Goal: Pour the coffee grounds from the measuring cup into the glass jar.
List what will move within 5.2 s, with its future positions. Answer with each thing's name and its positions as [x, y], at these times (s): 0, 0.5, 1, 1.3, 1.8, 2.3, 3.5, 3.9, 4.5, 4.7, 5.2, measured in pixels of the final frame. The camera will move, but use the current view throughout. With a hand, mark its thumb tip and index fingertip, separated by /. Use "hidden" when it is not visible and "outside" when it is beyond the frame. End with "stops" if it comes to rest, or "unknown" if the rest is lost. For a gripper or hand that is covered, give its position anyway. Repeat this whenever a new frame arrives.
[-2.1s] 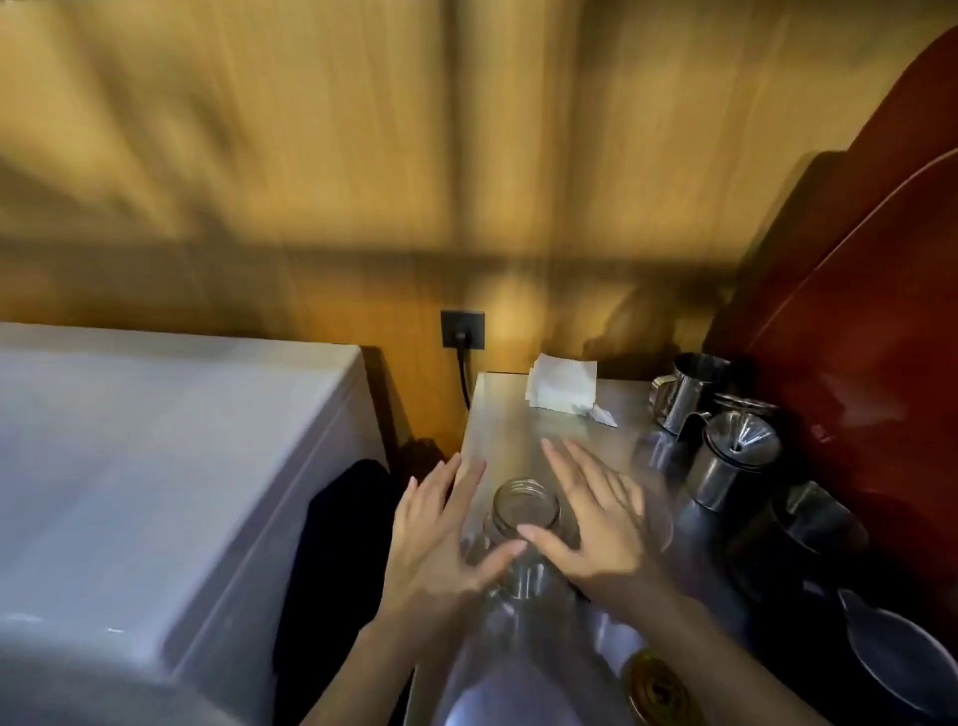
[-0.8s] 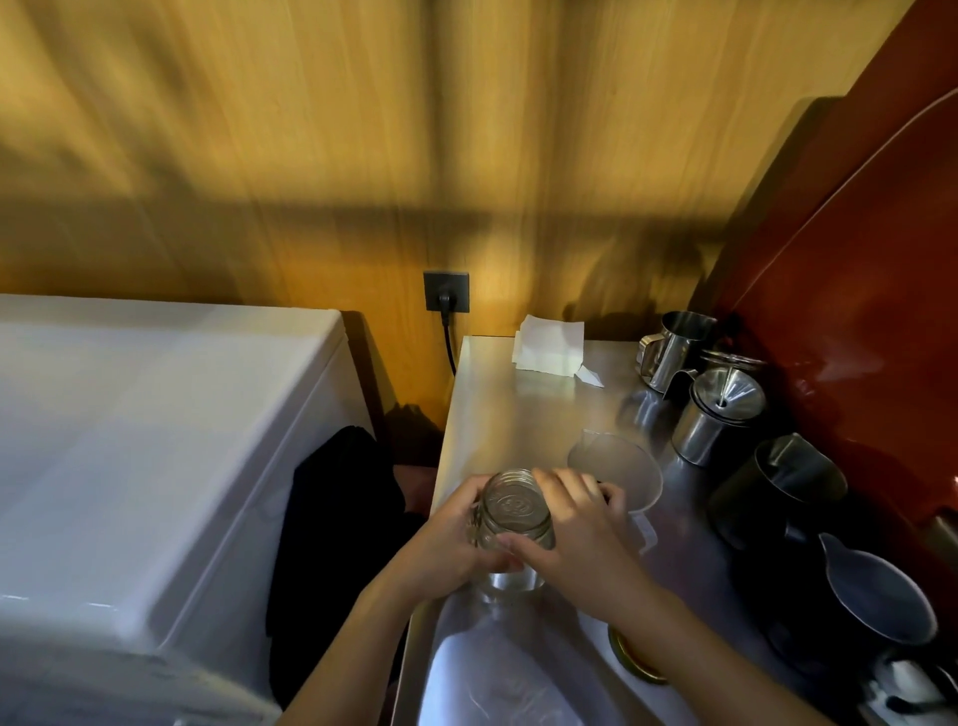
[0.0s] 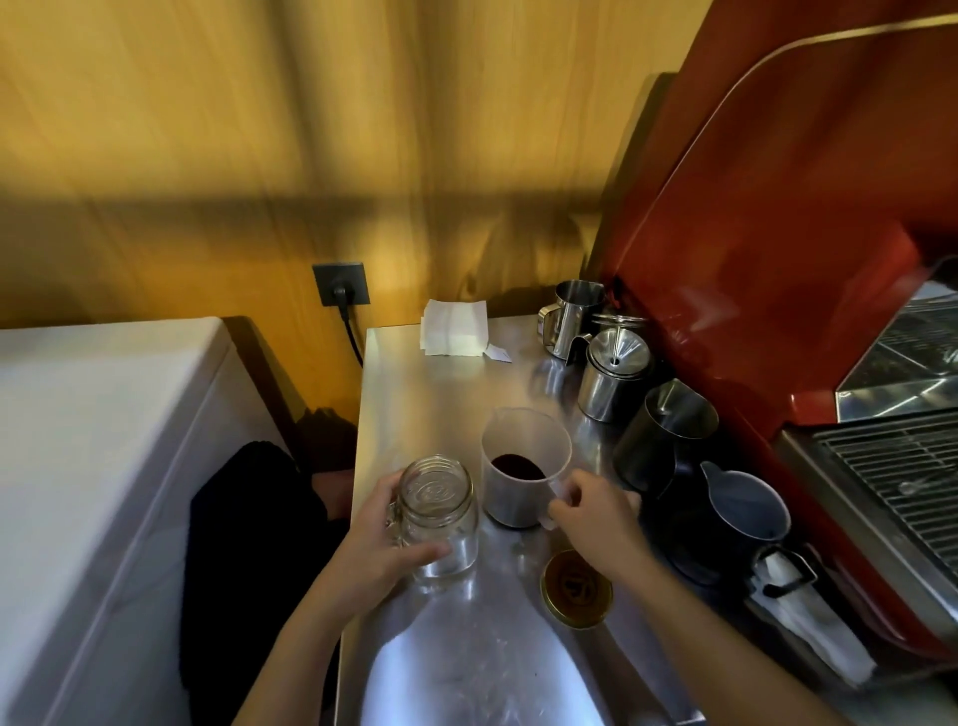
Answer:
translucent plastic measuring cup: [524, 467] [530, 482] [521, 436] [526, 435] [497, 421] [465, 436] [427, 444] [424, 437] [415, 441] stops
right hand: [552, 498]/[565, 511] [546, 446]/[555, 456] [566, 405]/[562, 418] [568, 369]/[579, 405] [501, 362]/[494, 358] [454, 385]/[459, 386] [405, 434]/[425, 412] [403, 431]/[424, 407] [397, 440]/[419, 419] stops

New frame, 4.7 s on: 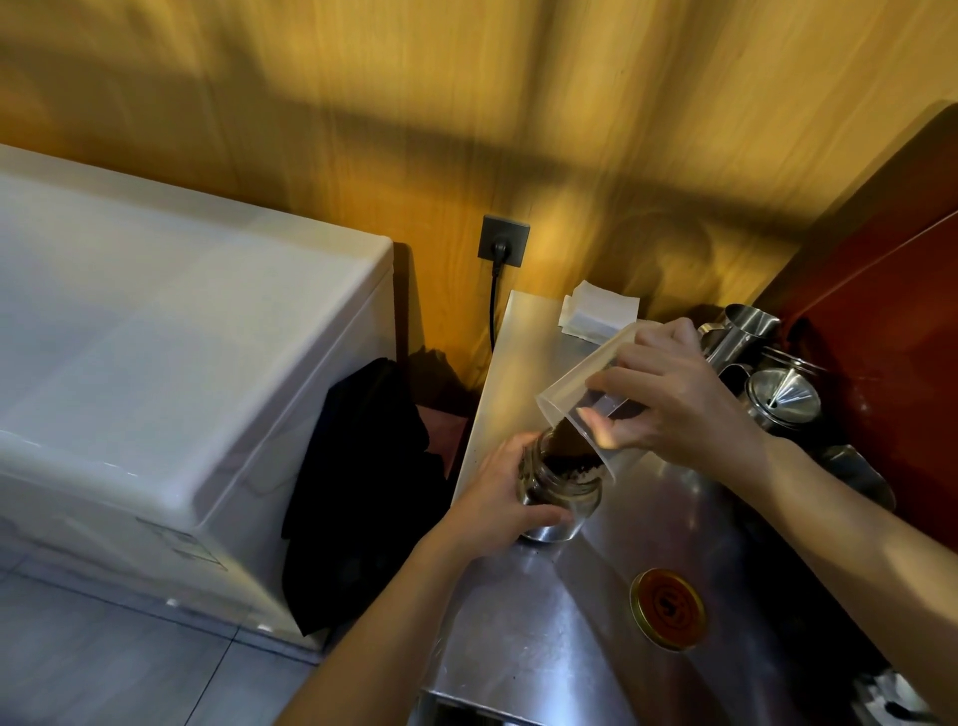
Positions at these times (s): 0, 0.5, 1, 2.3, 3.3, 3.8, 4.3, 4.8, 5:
right hand: [579, 397]/[597, 385] [576, 399]/[595, 385] [580, 393]/[598, 380] [588, 407]/[602, 388] [590, 411]/[602, 390] [587, 416]/[600, 393] [587, 417]/[599, 401] [588, 421]/[600, 399] [590, 425]/[603, 402]

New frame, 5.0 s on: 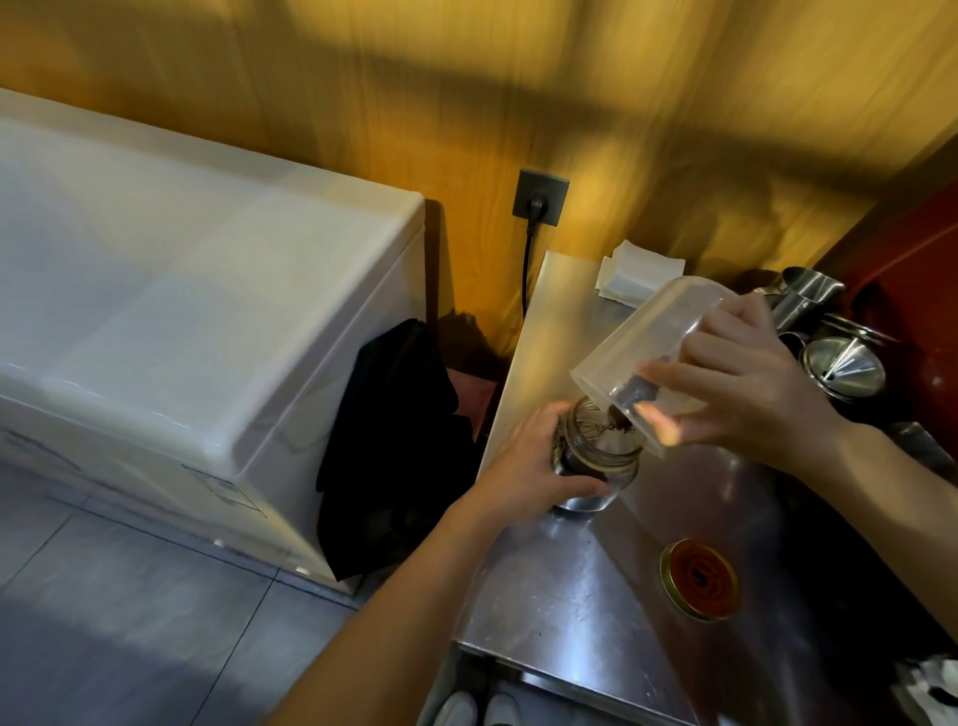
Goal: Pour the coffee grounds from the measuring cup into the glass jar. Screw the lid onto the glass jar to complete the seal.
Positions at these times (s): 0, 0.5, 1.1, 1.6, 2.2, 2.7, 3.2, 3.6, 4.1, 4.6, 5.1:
translucent plastic measuring cup: [656, 361] [658, 360] [661, 370] [660, 377] [663, 387] [680, 388] [701, 393] [748, 408] [738, 432] [738, 423] [738, 423]
gold metal jar lid: [699, 579] [699, 579] [699, 579] [699, 579] [699, 579] [699, 579] [699, 579] [699, 579] [699, 579] [699, 579] [715, 544]
right hand: [633, 390]/[648, 366] [630, 391]/[647, 370] [635, 409]/[648, 388] [637, 417]/[649, 407] [635, 444]/[634, 410] [655, 424]/[661, 389] [756, 372]/[753, 372] [791, 426]/[774, 438] [757, 465]/[752, 464] [657, 591]/[706, 527] [675, 567]/[704, 505]

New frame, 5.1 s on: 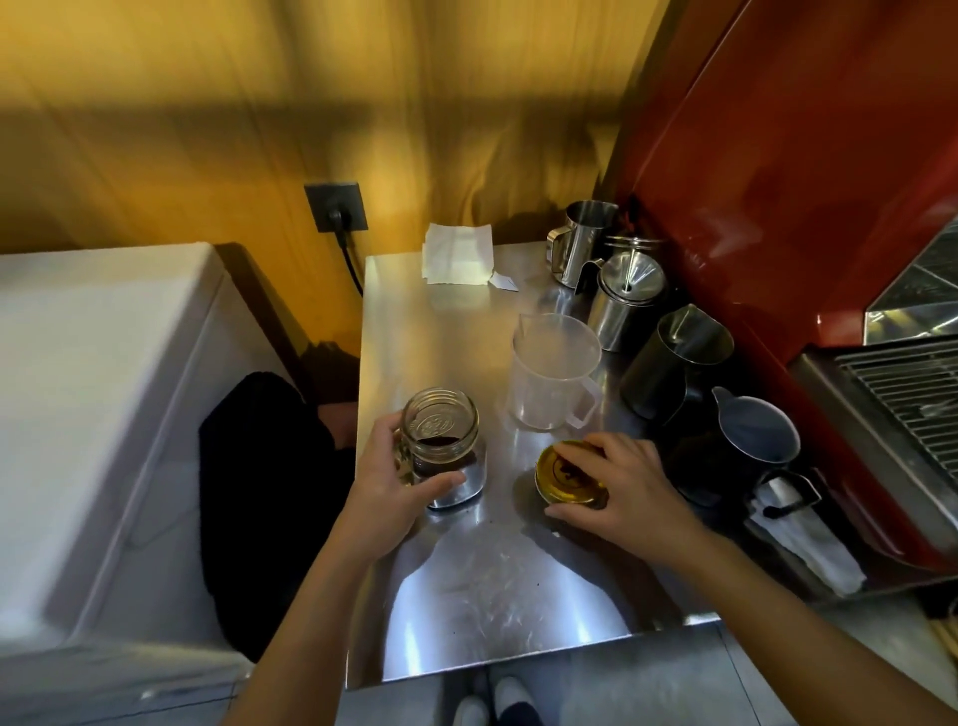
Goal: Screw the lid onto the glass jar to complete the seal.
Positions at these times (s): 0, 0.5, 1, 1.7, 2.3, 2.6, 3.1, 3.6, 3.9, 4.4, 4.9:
clear glass jar: [445, 448] [441, 452] [436, 455] [440, 464] stops
gold metal jar lid: [570, 475] [456, 412] [439, 416] [438, 425] stops
left hand: [462, 482]/[423, 414] [470, 477]/[428, 411] [464, 472]/[431, 415] [454, 486]/[430, 419] [454, 485]/[425, 424] [466, 481]/[427, 424] [451, 490]/[429, 423] [455, 489]/[427, 416] [456, 487]/[428, 428] [460, 485]/[427, 423] [442, 491]/[433, 418]
right hand: [546, 510]/[555, 444] [434, 452]/[446, 377] [425, 462]/[423, 394] [438, 465]/[401, 408] [425, 464]/[395, 409] [377, 448]/[447, 403] [419, 464]/[393, 418] [435, 473]/[376, 421] [395, 454]/[428, 399] [398, 470]/[413, 398] [406, 470]/[401, 407]

